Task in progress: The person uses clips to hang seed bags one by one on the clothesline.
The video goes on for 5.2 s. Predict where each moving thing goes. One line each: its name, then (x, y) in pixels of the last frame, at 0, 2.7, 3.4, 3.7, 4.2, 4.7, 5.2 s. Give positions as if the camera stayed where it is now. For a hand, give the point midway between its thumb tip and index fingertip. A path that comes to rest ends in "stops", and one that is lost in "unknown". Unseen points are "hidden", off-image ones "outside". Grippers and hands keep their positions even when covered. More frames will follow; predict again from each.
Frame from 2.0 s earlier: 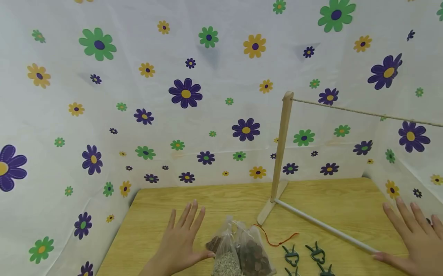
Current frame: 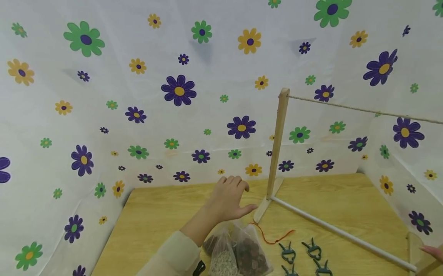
wooden clothesline rack: (336, 231) (331, 219) (297, 205) (279, 202) (264, 202) (259, 206) (256, 208)
left hand: (243, 195) (251, 158) (216, 157) (201, 159) (188, 165) (181, 173) (180, 176)

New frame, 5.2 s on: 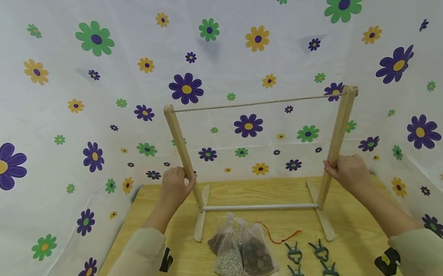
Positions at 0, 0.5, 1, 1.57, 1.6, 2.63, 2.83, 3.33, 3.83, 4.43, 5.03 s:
large seed bag with red drawstring: (257, 251) (257, 251) (257, 251) (257, 251) (257, 251) (257, 251) (258, 251) (260, 253) (264, 256) (267, 262) (271, 236)
green plastic clip: (320, 251) (320, 251) (320, 251) (320, 251) (320, 251) (321, 253) (321, 253) hidden hidden (309, 229) (313, 209)
left hand: (186, 174) (189, 175) (195, 194) (225, 228) (227, 231) (243, 233) (244, 233) (248, 231) (257, 233) (259, 238) (262, 216)
right hand: (317, 166) (319, 167) (318, 182) (313, 210) (313, 211) (302, 239) (301, 239) (301, 238) (297, 230) (288, 224) (290, 206)

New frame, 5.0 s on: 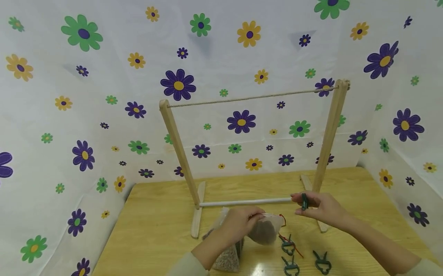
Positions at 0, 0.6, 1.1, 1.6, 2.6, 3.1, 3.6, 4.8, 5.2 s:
large seed bag with red drawstring: (264, 229) (266, 197) (274, 168) (287, 141) (304, 127) (304, 126) (299, 133) stops
green plastic clip: (305, 202) (310, 174) (322, 133) (323, 102) (308, 93) (307, 91) (303, 100) stops
left hand: (256, 210) (259, 177) (265, 148) (276, 121) (290, 101) (289, 102) (282, 114) (236, 205) (219, 217)
right hand: (282, 200) (287, 176) (297, 138) (299, 104) (285, 92) (285, 93) (299, 94) (297, 190) (290, 214)

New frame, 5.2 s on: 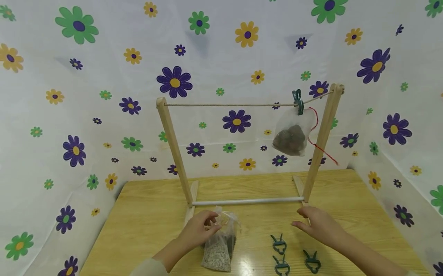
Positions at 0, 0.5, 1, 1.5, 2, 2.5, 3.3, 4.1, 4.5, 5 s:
mesh bag of pale seeds: (217, 251) (217, 251) (218, 248) (217, 248) (218, 249) (221, 247) (222, 230) (231, 202) (238, 184) (254, 161)
green plastic clip: (279, 245) (279, 245) (278, 244) (277, 236) (277, 228) (278, 224) (282, 206) (283, 177) (283, 155) (286, 112)
left hand: (213, 216) (209, 229) (210, 236) (209, 236) (208, 234) (211, 237) (211, 218) (222, 189) (230, 169) (243, 144)
right hand: (282, 213) (278, 228) (270, 236) (267, 235) (264, 228) (261, 222) (262, 205) (264, 182) (263, 162) (263, 119)

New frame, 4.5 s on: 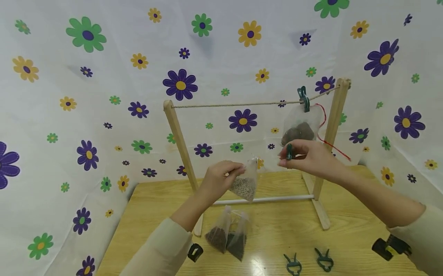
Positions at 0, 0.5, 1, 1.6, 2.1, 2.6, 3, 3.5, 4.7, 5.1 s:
mesh bag of pale seeds: (244, 182) (258, 159) (262, 144) (269, 138) (269, 138) (267, 140) (271, 143) stops
green plastic clip: (289, 153) (289, 109) (278, 81) (273, 101) (275, 105) (274, 105) (275, 115) stops
left hand: (237, 168) (249, 143) (253, 128) (259, 117) (260, 114) (258, 118) (259, 126) (248, 144) (222, 200) (220, 211)
right hand: (270, 160) (268, 118) (258, 88) (252, 98) (256, 106) (264, 102) (280, 121) (292, 149) (292, 217) (302, 232)

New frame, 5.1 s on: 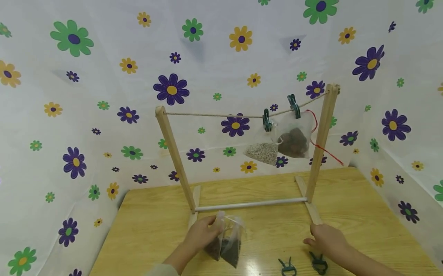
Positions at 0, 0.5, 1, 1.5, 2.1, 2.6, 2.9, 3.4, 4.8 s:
small mesh bag of reddish-brown seeds: (214, 243) (215, 244) (214, 244) (210, 243) (205, 235) (201, 225) (200, 220) (203, 204) (225, 158)
green plastic clip: (318, 264) (318, 265) (314, 251) (310, 238) (306, 229) (304, 221) (300, 205) (288, 194) (237, 104)
left hand: (214, 216) (215, 223) (213, 225) (209, 226) (203, 220) (197, 210) (197, 205) (201, 192) (220, 143)
right hand: (296, 235) (302, 252) (302, 246) (296, 237) (290, 229) (286, 222) (282, 209) (272, 198) (225, 117)

